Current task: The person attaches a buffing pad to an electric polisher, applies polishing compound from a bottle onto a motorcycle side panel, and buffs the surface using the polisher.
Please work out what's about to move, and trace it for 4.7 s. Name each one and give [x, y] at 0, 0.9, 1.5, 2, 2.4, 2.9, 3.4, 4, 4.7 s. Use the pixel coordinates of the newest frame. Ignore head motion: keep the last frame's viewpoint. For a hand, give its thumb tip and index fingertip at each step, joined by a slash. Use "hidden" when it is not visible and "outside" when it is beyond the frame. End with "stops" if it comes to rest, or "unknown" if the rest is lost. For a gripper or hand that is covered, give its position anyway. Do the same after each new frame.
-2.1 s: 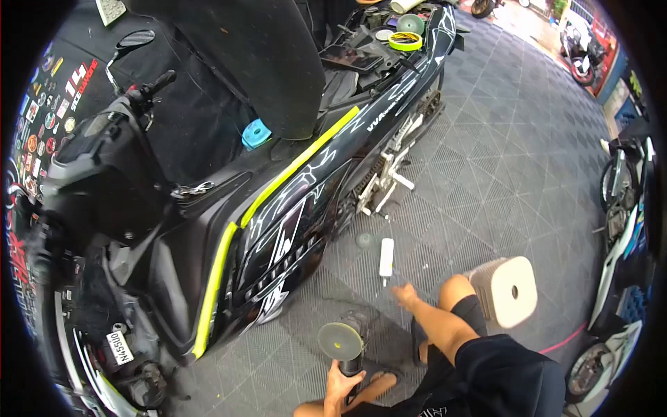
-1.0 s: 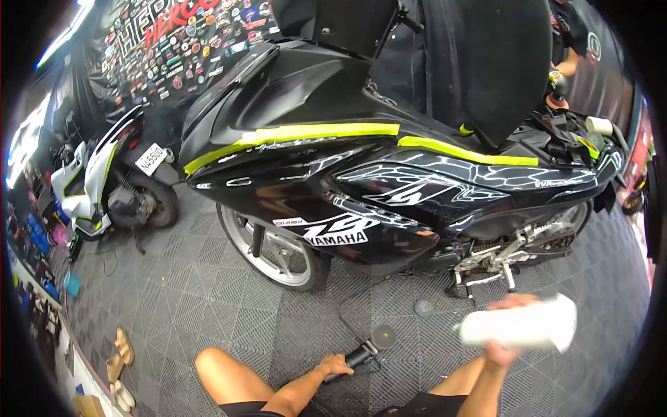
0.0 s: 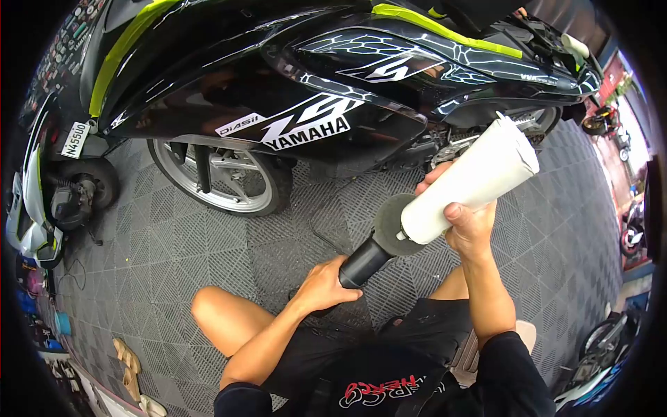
black electric polisher: [367, 261] [354, 293] [345, 311] [351, 307] [353, 303] [353, 301] [347, 303] [345, 314] [413, 289]
white polishing compound bottle: [467, 181] [455, 242] hidden hidden hidden hidden hidden hidden hidden
round grey and yellow buffing pad: [394, 223] [394, 262] [388, 276] [397, 258] [402, 261] [407, 272] [404, 282] [396, 279] [391, 291]
left hand: [359, 294]/[346, 258] [344, 323]/[345, 284] [344, 335]/[352, 295] [346, 334]/[351, 289] [346, 332]/[346, 288] [345, 329]/[342, 283] [346, 328]/[346, 283] [349, 337]/[361, 298] [348, 357]/[381, 315]
right hand: [451, 207]/[441, 166] [454, 229]/[451, 230] [424, 259]/[430, 262] [400, 308]/[402, 308] [397, 303]/[400, 313] [399, 318]/[404, 324] [399, 323]/[401, 333] [393, 319]/[394, 336] [383, 331]/[388, 345]

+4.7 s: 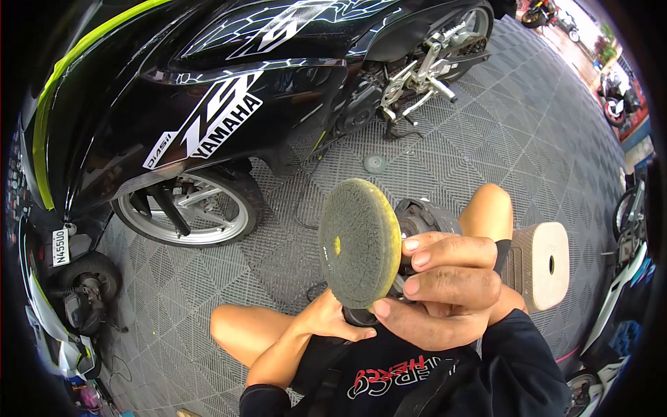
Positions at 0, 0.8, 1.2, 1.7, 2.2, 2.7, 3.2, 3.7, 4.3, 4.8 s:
black electric polisher: [409, 235] [376, 289] [383, 274] [422, 271] [462, 254] [477, 250] [478, 247] [483, 242] [484, 239] [468, 237]
round grey and yellow buffing pad: [357, 243] [388, 223] [416, 214] [471, 197] [542, 178] [562, 183] [562, 172] [564, 170] [568, 171] [545, 170]
left hand: [372, 335]/[386, 276] [382, 322]/[379, 269] [386, 308]/[371, 260] [409, 335]/[419, 274] [444, 306]/[452, 262] [455, 302]/[464, 258] [459, 296]/[467, 253] [460, 291]/[468, 246] [461, 289]/[469, 245] [453, 293]/[454, 240]
right hand: [372, 294]/[378, 309] [406, 279]/[429, 254] [436, 259]/[444, 252] [480, 254]/[479, 237] [538, 238]/[546, 219] [547, 233]/[562, 221] [547, 227]/[564, 212] [549, 223]/[567, 210] [550, 224]/[568, 214] [531, 231]/[549, 215]

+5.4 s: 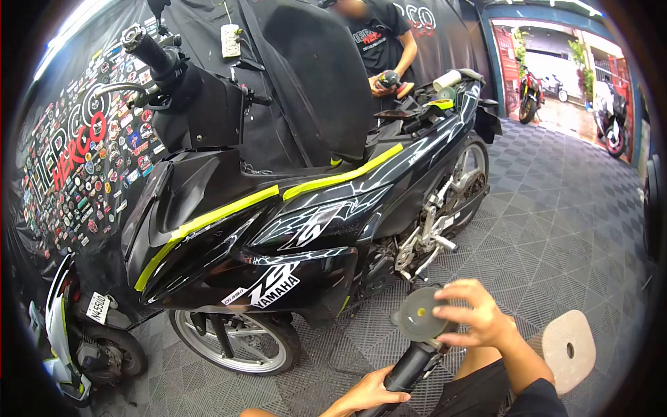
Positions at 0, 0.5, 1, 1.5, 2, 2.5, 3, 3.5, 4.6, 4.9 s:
black electric polisher: [415, 362] [438, 340] [448, 346] [429, 352] [422, 351] [422, 332] [384, 375] stops
white polishing compound bottle: [440, 349] [440, 349] [440, 349] [440, 349] [440, 349] [440, 349] [431, 359] [432, 364] [410, 326] [393, 328]
round grey and yellow buffing pad: [423, 314] [432, 300] [420, 321] [390, 334] [393, 330] [396, 298] [392, 352] [387, 350] stops
left hand: [408, 396]/[404, 371] [441, 377]/[425, 349] [455, 315]/[426, 278] [406, 318]/[411, 300] [413, 326]/[402, 294] [424, 379]/[409, 355] [382, 400]/[369, 389] [433, 384]/[417, 369] [385, 381]/[370, 371] [382, 379]/[370, 371]
right hand: [440, 338]/[440, 314] [452, 350]/[429, 334] [445, 361]/[437, 344] [418, 380]/[434, 344] [412, 374]/[421, 344] [463, 336]/[467, 315] [439, 359]/[427, 354] [443, 362]/[431, 356] [406, 329]/[407, 316] [386, 332]/[387, 323]

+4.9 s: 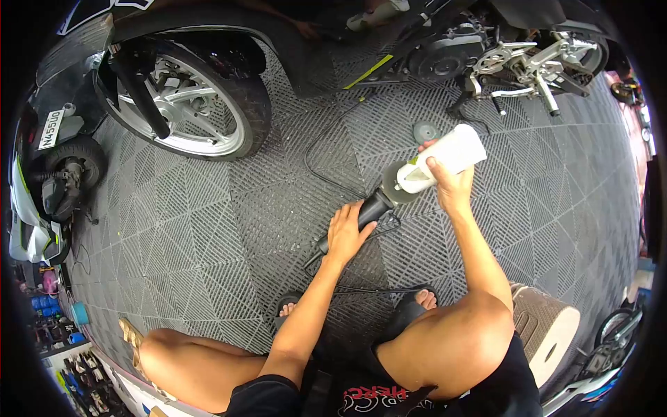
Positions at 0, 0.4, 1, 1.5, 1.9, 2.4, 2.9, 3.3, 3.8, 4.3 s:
white polishing compound bottle: [442, 160] [462, 165] [476, 173] [479, 172] [442, 157] [436, 143] [451, 159] [447, 136] [469, 169] [290, 200]
left hand: [373, 223]/[361, 201] [409, 203]/[404, 191] [425, 205]/[420, 198] [421, 207]/[412, 193] [374, 229]/[357, 202] [373, 227]/[359, 202] [373, 227]/[360, 202] [372, 228]/[359, 202] [371, 228]/[358, 202] [365, 222]/[353, 210]
right hand: [429, 159]/[434, 142] [468, 156]/[461, 147] [491, 163]/[470, 151] [482, 172]/[468, 153] [417, 164]/[423, 150] [414, 148]/[422, 136] [428, 167]/[434, 152] [427, 139]/[433, 128] [441, 181]/[463, 146] [323, 195]/[300, 199]

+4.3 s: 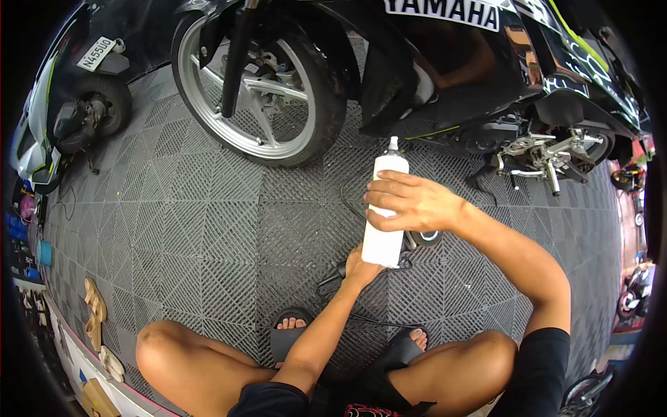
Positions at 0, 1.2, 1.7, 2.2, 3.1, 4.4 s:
white polishing compound bottle: [387, 210] [379, 180] [454, 198] [456, 218] [479, 212] [572, 140]
right hand: [392, 217]/[378, 214] [378, 191]/[353, 187] [458, 200]/[456, 203] [468, 220]/[472, 222] [491, 202]/[508, 196] [598, 147]/[614, 122]

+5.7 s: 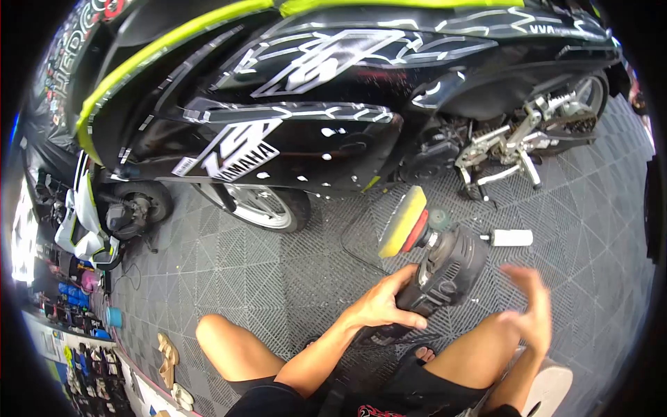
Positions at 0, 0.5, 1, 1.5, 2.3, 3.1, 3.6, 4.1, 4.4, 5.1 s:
black electric polisher: [438, 276] [357, 215] [385, 249] [329, 255] [376, 249] [385, 234] [375, 226] [395, 220] [387, 224] [368, 219]
round grey and yellow buffing pad: [401, 221] [312, 152] [355, 178] [313, 188] [357, 197] [325, 178] [321, 171] [340, 166] [339, 164] [316, 163]
left hand: [422, 326]/[430, 275] [356, 285]/[385, 221] [395, 293]/[384, 233] [333, 288]/[342, 235] [369, 281]/[370, 237] [354, 287]/[373, 229] [380, 302]/[375, 226] [351, 282]/[395, 237] [347, 275]/[390, 219] [368, 294]/[372, 225]
right hand: [494, 312]/[512, 269] [371, 301]/[398, 251] [381, 279]/[396, 246] [364, 266]/[368, 238] [369, 276]/[383, 247] [371, 313]/[382, 266] [369, 309]/[385, 251] [377, 310]/[391, 258] [378, 308]/[398, 255] [355, 312]/[374, 239]

